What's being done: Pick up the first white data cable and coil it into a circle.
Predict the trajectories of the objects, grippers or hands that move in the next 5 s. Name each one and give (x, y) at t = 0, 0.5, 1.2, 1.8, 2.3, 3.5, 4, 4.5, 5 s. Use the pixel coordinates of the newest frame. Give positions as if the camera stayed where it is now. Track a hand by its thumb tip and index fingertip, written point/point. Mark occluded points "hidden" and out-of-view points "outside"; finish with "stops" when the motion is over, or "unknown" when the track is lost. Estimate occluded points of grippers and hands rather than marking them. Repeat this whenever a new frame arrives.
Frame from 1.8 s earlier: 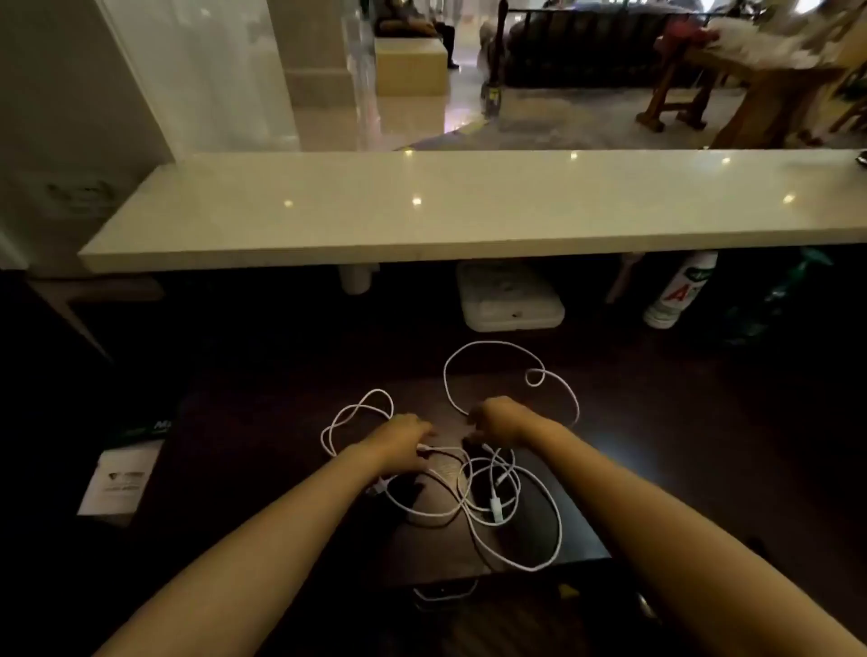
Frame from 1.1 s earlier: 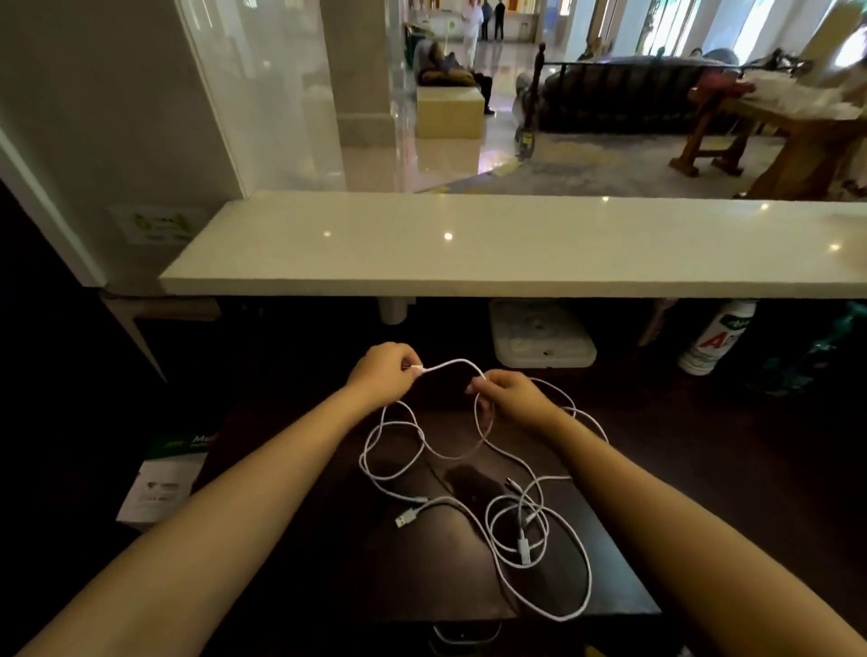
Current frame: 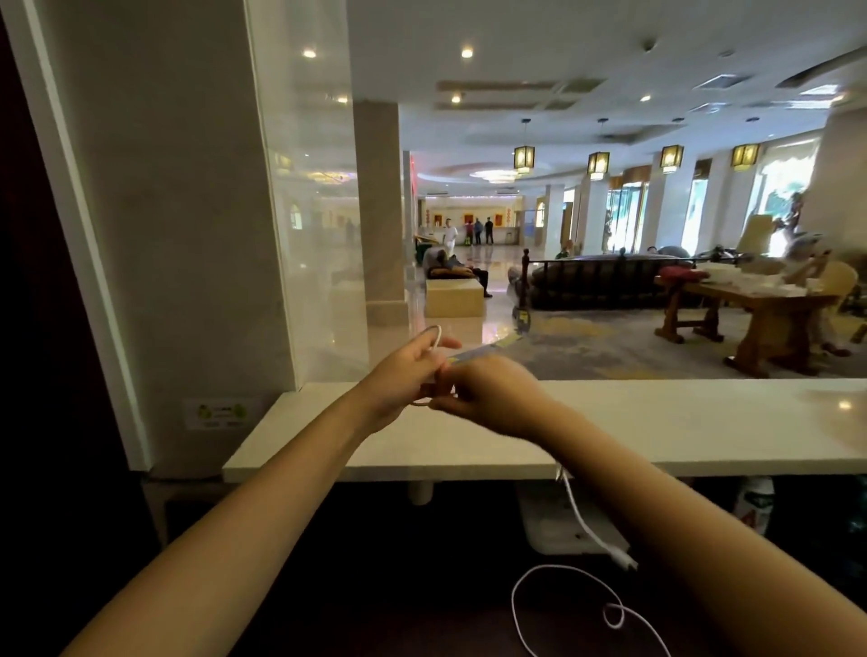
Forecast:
white data cable: (440, 373) (502, 409) (480, 430) (467, 449) (446, 435) (456, 451) (467, 471) (443, 437) (458, 460)
left hand: (445, 348)/(465, 347) (443, 351)/(479, 363) (418, 350)/(444, 344) (465, 414)/(470, 439) (455, 431)/(463, 444) (440, 437)/(451, 441) (458, 438)/(473, 450) (413, 462)/(421, 472) (427, 461)/(437, 474)
right hand: (429, 397)/(437, 400) (464, 343)/(465, 356) (502, 402)/(484, 409) (507, 414)/(525, 401) (490, 448)/(490, 454) (463, 534)/(494, 541) (483, 427)/(477, 438) (548, 403)/(553, 412) (563, 415)/(547, 418)

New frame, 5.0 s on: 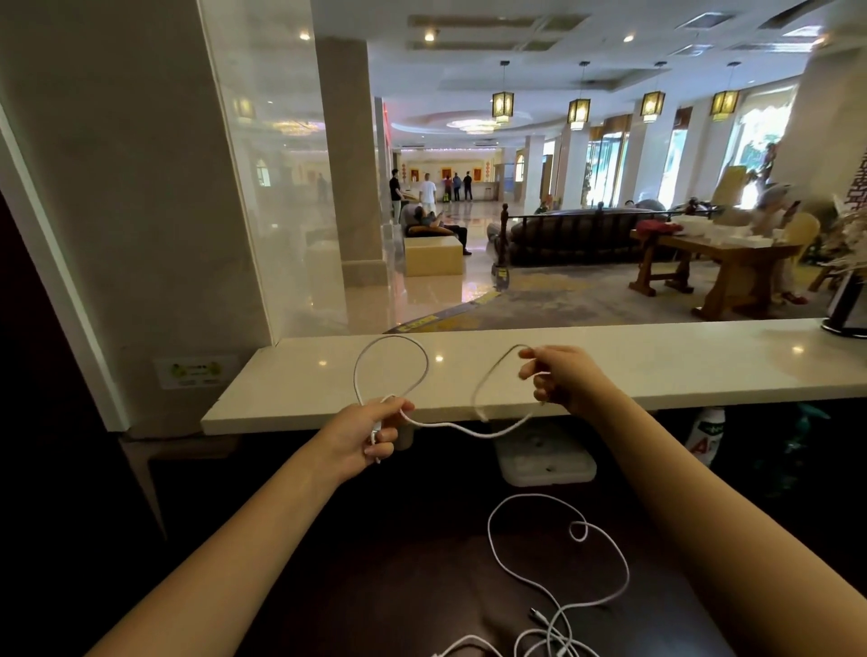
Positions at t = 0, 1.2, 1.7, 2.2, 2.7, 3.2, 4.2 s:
white data cable: (433, 400) (397, 347) (429, 311) (438, 320) (412, 314) (371, 341) (412, 382)
left hand: (403, 401)/(413, 412) (402, 269)/(413, 258) (409, 253)/(440, 270) (401, 260)/(427, 266) (409, 288)/(431, 314) (355, 280)/(383, 272) (407, 337)/(405, 361)
right hand: (533, 353)/(519, 358) (414, 359)/(416, 380) (427, 260)/(410, 291) (437, 292)/(425, 308) (401, 306)/(408, 301) (405, 394)/(415, 416) (434, 321)/(425, 334)

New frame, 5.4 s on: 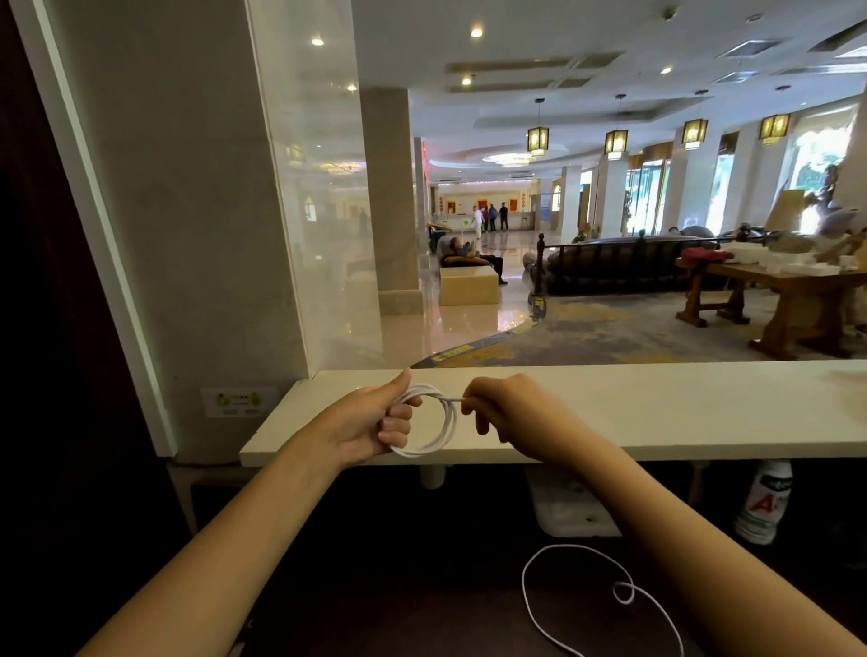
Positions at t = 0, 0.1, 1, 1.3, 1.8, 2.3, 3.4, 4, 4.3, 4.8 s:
white data cable: (425, 420) (426, 418) (444, 396) (445, 396) (435, 408) (424, 437) (418, 454) (402, 455) (420, 457) (425, 456)
left hand: (411, 371)/(415, 403) (414, 375)/(419, 403) (417, 361)/(433, 382) (420, 366)/(439, 387) (418, 375)/(430, 384) (422, 413)/(437, 410) (414, 419)/(435, 418) (401, 421)/(419, 418) (406, 418)/(440, 419) (420, 425)/(439, 417)
right hand: (471, 393)/(464, 406) (478, 398)/(472, 417) (454, 398)/(444, 408) (444, 398)/(450, 404) (440, 418)/(428, 431) (426, 428)/(429, 446) (425, 440)/(437, 455) (435, 431)/(415, 453) (443, 425)/(433, 431) (440, 429)/(432, 442)

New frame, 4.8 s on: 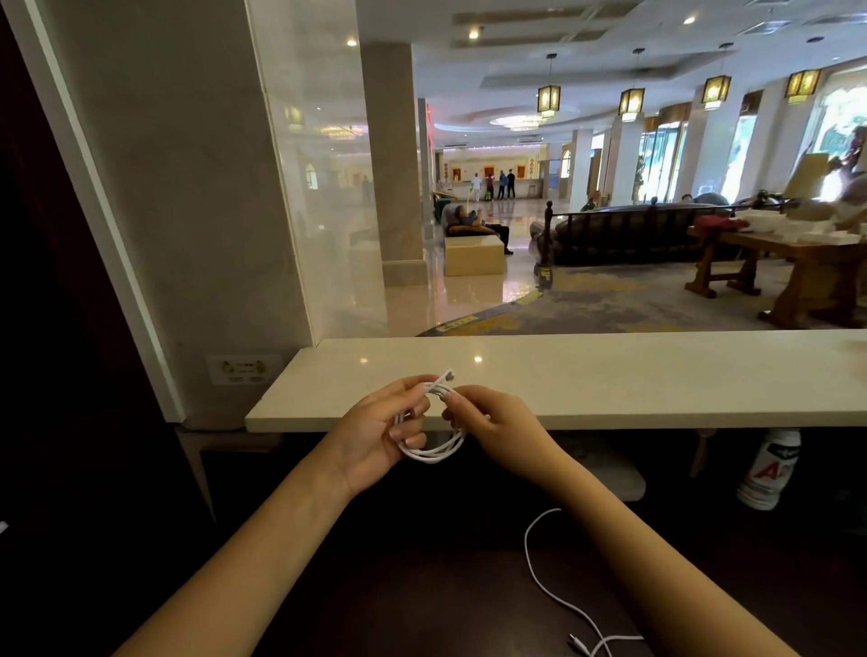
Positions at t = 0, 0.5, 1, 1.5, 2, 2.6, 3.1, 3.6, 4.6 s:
white data cable: (431, 421) (442, 434) (430, 428) (432, 416) (407, 421) (410, 424) (420, 429) (432, 434) (426, 427)
left hand: (425, 390)/(444, 383) (428, 396)/(452, 400) (424, 390)/(440, 382) (417, 378)/(438, 373) (390, 387)/(410, 374) (405, 388)/(428, 386) (414, 395)/(435, 387) (418, 400)/(440, 388) (423, 390)/(446, 373)
right hand: (446, 394)/(438, 408) (457, 385)/(448, 387) (452, 387)/(449, 403) (427, 421)/(419, 419) (429, 432)/(435, 453) (435, 422)/(423, 450) (444, 437)/(424, 429) (455, 436)/(422, 424) (439, 441)/(436, 434)

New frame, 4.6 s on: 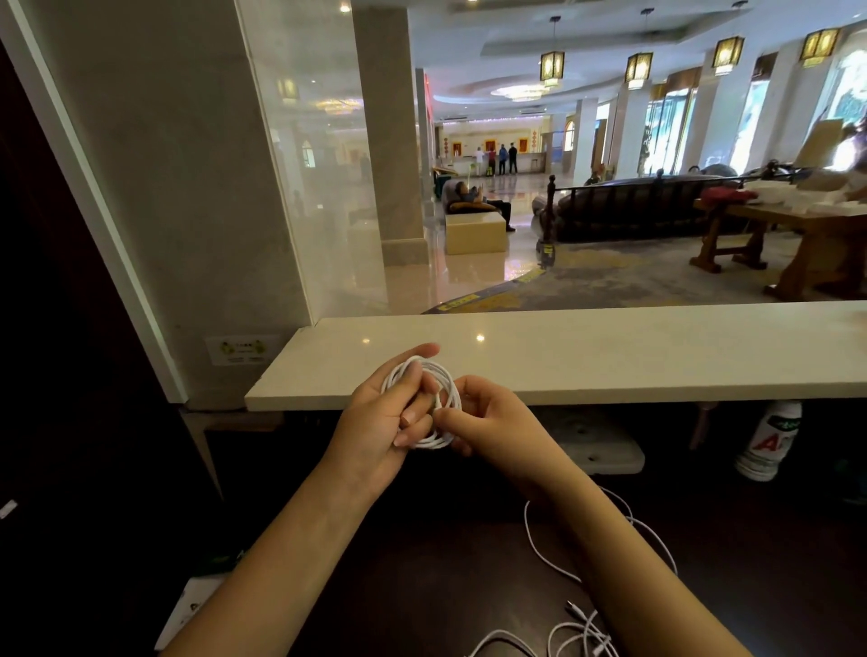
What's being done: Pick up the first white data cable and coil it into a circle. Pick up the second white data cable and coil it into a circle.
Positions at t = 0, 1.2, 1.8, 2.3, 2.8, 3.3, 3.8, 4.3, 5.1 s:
white data cable: (421, 401) (416, 407) (427, 495) (404, 603) (402, 606) (402, 606) hidden hidden hidden
white data cable: (551, 638) (551, 638) (551, 638) (551, 638) outside (567, 581) (542, 393) (527, 276) (453, 293)
left hand: (418, 365)/(441, 347) (405, 371)/(422, 350) (408, 483)/(415, 472) (387, 593)/(394, 578) (456, 621)/(460, 593) (487, 403)/(499, 424) (396, 128)/(421, 115) (436, 171)/(448, 191) (428, 225)/(450, 251)
right hand: (435, 415)/(432, 409) (457, 396)/(429, 404) (438, 485)/(439, 492) (441, 604)/(428, 602) (491, 636)/(493, 626) (488, 399)/(494, 412) (486, 301)/(480, 331) (469, 169)/(474, 199) (461, 205)/(475, 232)

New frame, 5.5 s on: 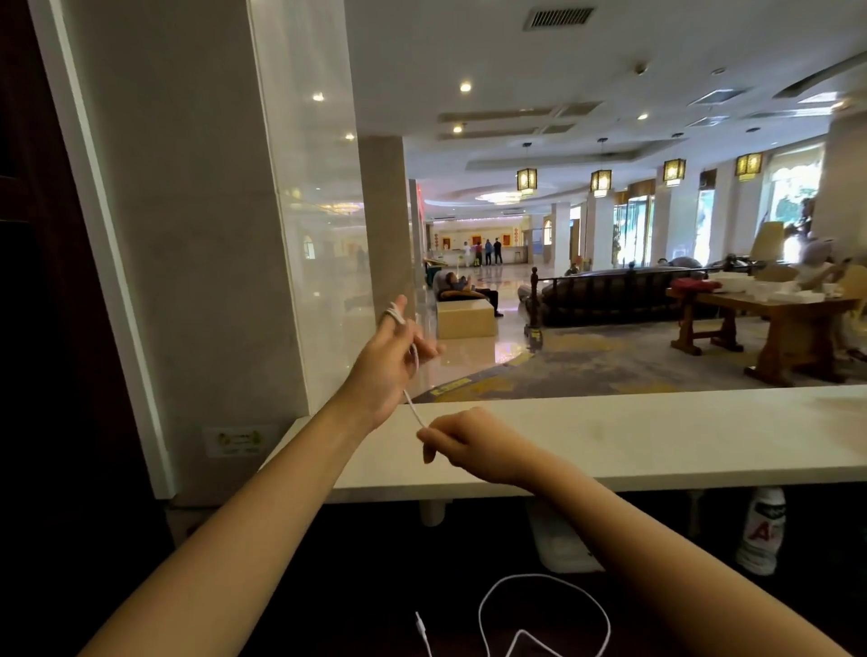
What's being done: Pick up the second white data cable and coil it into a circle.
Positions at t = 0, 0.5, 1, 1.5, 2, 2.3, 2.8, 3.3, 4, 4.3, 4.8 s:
white data cable: (409, 359) (440, 422) (401, 379) (408, 434) (406, 465) (411, 475) (379, 437) (382, 438) (375, 445) (366, 416) (390, 414)
left hand: (413, 324)/(412, 302) (435, 381)/(448, 406) (408, 362)/(427, 374) (416, 399)/(417, 418) (408, 430)/(429, 445) (420, 431)/(430, 450) (384, 399)/(387, 420) (387, 398)/(389, 417) (381, 414)/(393, 433) (351, 397)/(367, 400) (367, 404)/(389, 419)
right hand: (419, 428)/(428, 458) (454, 366)/(459, 376) (408, 414)/(417, 424) (421, 393)/(428, 421) (436, 413)/(441, 427) (413, 379)/(403, 379) (408, 394)/(388, 422) (401, 448)/(386, 421) (400, 401)/(397, 401) (426, 445)/(394, 443) (410, 428)/(427, 419)

